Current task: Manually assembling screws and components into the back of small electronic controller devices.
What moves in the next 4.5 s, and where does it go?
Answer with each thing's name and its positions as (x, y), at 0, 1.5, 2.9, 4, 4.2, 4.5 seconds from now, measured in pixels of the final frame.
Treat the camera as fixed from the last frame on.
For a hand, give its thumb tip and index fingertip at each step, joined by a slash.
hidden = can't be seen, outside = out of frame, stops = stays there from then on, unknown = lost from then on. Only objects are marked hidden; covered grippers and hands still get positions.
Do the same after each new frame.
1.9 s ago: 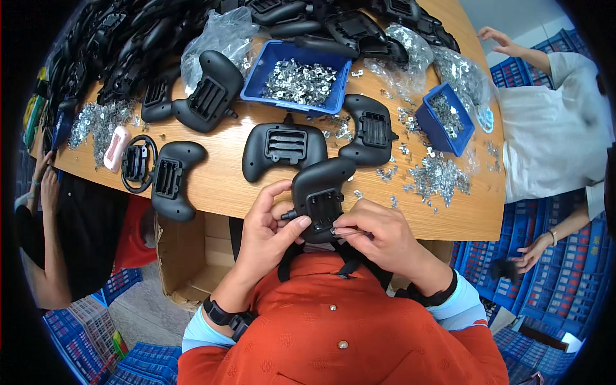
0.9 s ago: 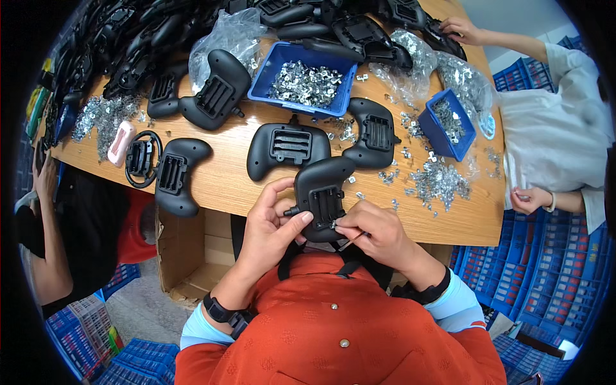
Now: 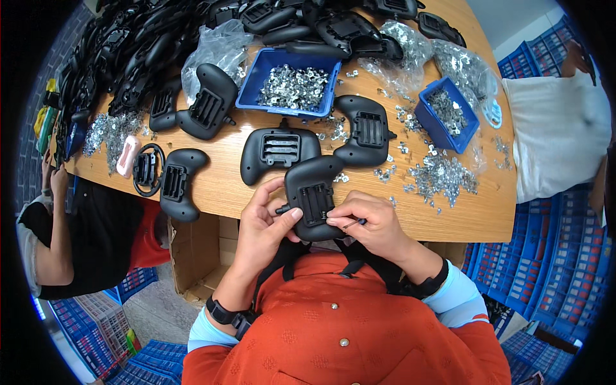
small screwdriver: (355, 222) (330, 235) (342, 246) (342, 245) (349, 247) (326, 248)
right hand: (334, 222)/(333, 215) (334, 231)/(335, 224) (345, 235)/(336, 216) (341, 236)/(333, 212) (343, 236)/(336, 212) (343, 241)/(324, 214)

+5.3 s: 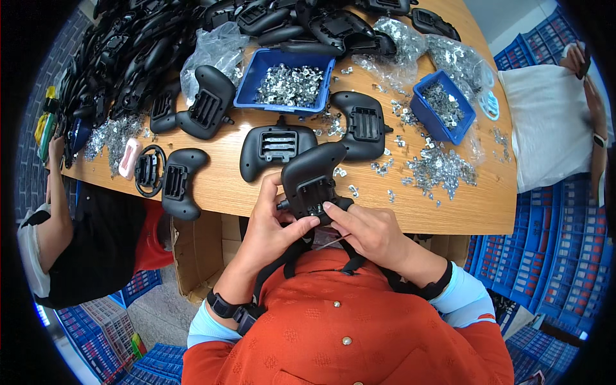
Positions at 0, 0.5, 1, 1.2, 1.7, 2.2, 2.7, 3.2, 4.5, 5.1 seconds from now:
black controller back shell: (313, 185) (312, 184) (314, 185) (315, 185) (320, 196) (321, 233) (322, 247) (321, 249) (312, 192) (313, 192)
small screwdriver: (337, 240) (337, 242) (332, 247) (332, 246) (357, 226) (341, 260) (363, 245) (355, 244) (331, 225) (324, 226)
left hand: (317, 218)/(296, 178) (317, 221)/(295, 177) (318, 218)/(296, 179) (318, 219)/(298, 180) (311, 227)/(294, 192) (316, 236)/(299, 202) (299, 241)/(298, 224) (303, 246)/(304, 230) (314, 229)/(293, 200) (315, 228)/(299, 204)
right hand: (343, 229)/(327, 205) (342, 227)/(328, 206) (338, 227)/(332, 207) (339, 226)/(333, 207) (346, 225)/(352, 192) (342, 236)/(342, 220) (347, 241)/(329, 221) (345, 239)/(329, 225) (361, 242)/(341, 217) (357, 248)/(339, 220)

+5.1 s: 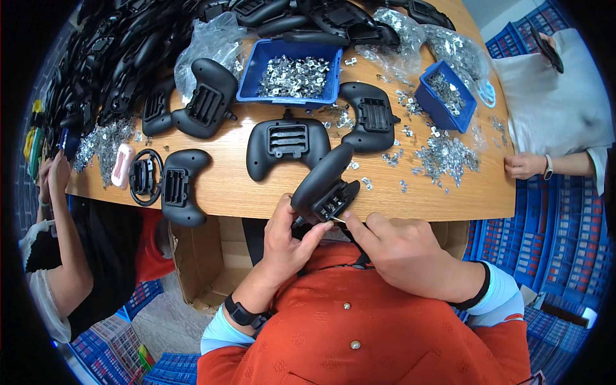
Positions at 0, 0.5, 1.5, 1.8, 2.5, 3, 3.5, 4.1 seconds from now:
black controller back shell: (325, 188) (320, 189) (350, 234) (352, 240) (355, 237) (353, 234) (343, 234) (330, 230)
small screwdriver: (341, 221) (339, 221) (400, 204) (392, 195) (387, 195) (385, 205) hidden hidden
left hand: (329, 224)/(312, 201) (328, 223)/(310, 197) (322, 235)/(331, 228) (327, 243)/(333, 233) (327, 241)/(338, 230) (321, 239)/(334, 231) (321, 242)/(328, 230) (304, 218)/(314, 213)
right hand: (376, 241)/(356, 215) (370, 242)/(353, 215) (405, 219)/(405, 210) (398, 209)/(399, 202) (394, 207)/(396, 202) (397, 217)/(398, 209) (367, 265)/(365, 254) (353, 264)/(358, 253)

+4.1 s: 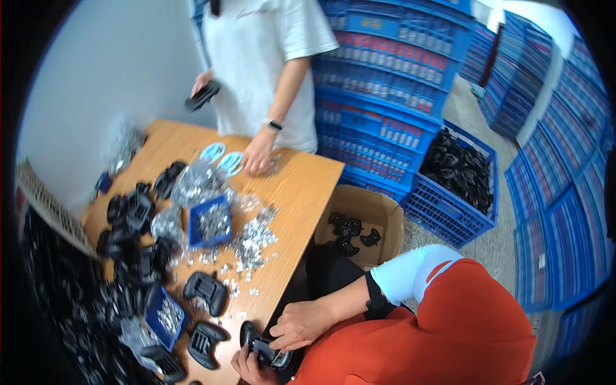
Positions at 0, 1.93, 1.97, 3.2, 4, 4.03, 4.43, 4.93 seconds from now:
black controller back shell: (264, 348) hidden hidden hidden (217, 346) (217, 348) (220, 343) (225, 343)
small screwdriver: hidden (325, 291) (325, 290) (303, 268) (308, 261) (307, 261) hidden hidden
left hand: (258, 356)/(254, 350) (252, 343)/(228, 333) (252, 344)/(228, 334) (249, 324)/(229, 311) (231, 328)/(217, 320) (234, 341)/(219, 332) (244, 351)/(225, 343) (247, 356)/(230, 344)
right hand: (288, 349)/(281, 342) (334, 292)/(330, 294) (335, 292)/(329, 294) (309, 272)/(304, 276) (312, 277)/(310, 279) (316, 267)/(314, 269) (406, 146)/(366, 133) (263, 242)/(249, 236)

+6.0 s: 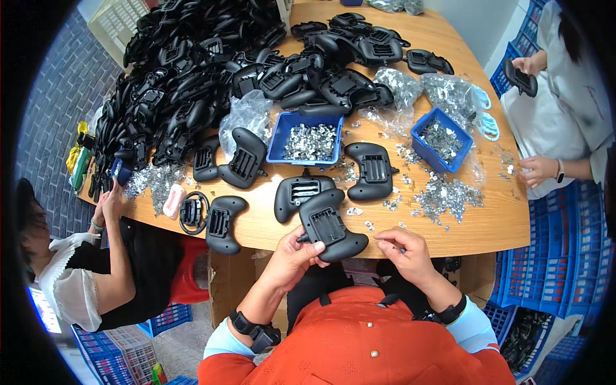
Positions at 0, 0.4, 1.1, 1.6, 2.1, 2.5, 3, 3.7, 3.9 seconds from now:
black controller back shell: (329, 226) (324, 239) (180, 221) (207, 226) (222, 220) (257, 236) (248, 224) (247, 217) (247, 217)
black controller back shell: (223, 223) (223, 223) (223, 223) (223, 223) (223, 223) (223, 223) (209, 208) (212, 201) (211, 195)
small screwdriver: (393, 244) (398, 248) (406, 245) (406, 244) (404, 248) (405, 249) (404, 248) stops
left hand: (323, 245)/(324, 225) (309, 255)/(314, 245) (166, 233)/(173, 234) (190, 234)/(196, 234) (204, 224)/(205, 223) (230, 238)/(233, 233) (226, 228)/(228, 225) (248, 229)/(222, 200) (241, 223)/(220, 198)
right hand: (380, 247)/(378, 237) (387, 248)/(384, 243) (396, 245)/(393, 243) (399, 244)/(397, 242) (394, 246)/(392, 244) (393, 247)/(392, 244) (392, 248)/(391, 245) (389, 251)/(388, 246) (386, 249)/(384, 243)

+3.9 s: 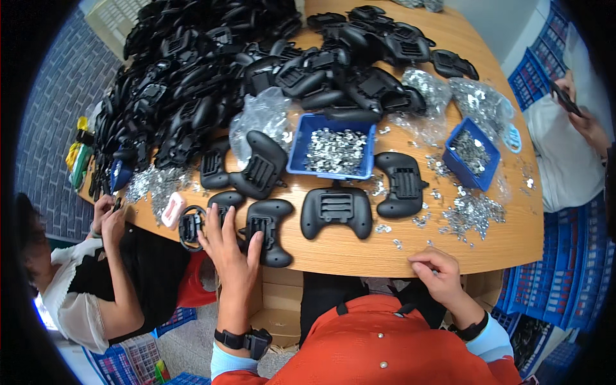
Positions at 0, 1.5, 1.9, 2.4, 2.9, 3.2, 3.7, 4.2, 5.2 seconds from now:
black controller back shell: (336, 210) (351, 259) (344, 261) (351, 262) (352, 260) (351, 261) (350, 264) (353, 263) (357, 263)
black controller back shell: (224, 206) (224, 221) stops
small screwdriver: (427, 269) (393, 263) (399, 260) (400, 255) (400, 249) (382, 242) (381, 243) (429, 246) (405, 244)
small metal battery contact: hidden hidden (395, 239) (400, 237) (391, 229) (361, 238) (363, 238) (412, 237) hidden
left hand: (259, 236)/(235, 210) (347, 268)/(325, 229) (335, 269)/(326, 235) (343, 273)/(327, 236) (343, 272)/(327, 234) (342, 270)/(328, 233) (343, 276)/(331, 236) stops
right hand: (413, 266)/(412, 260) (395, 249)/(399, 245) (399, 248)/(404, 241) (399, 245)/(405, 238) (392, 235)/(396, 233) (367, 241)/(370, 235) (366, 248)/(362, 234) (411, 246)/(412, 236) (401, 239)/(406, 235)

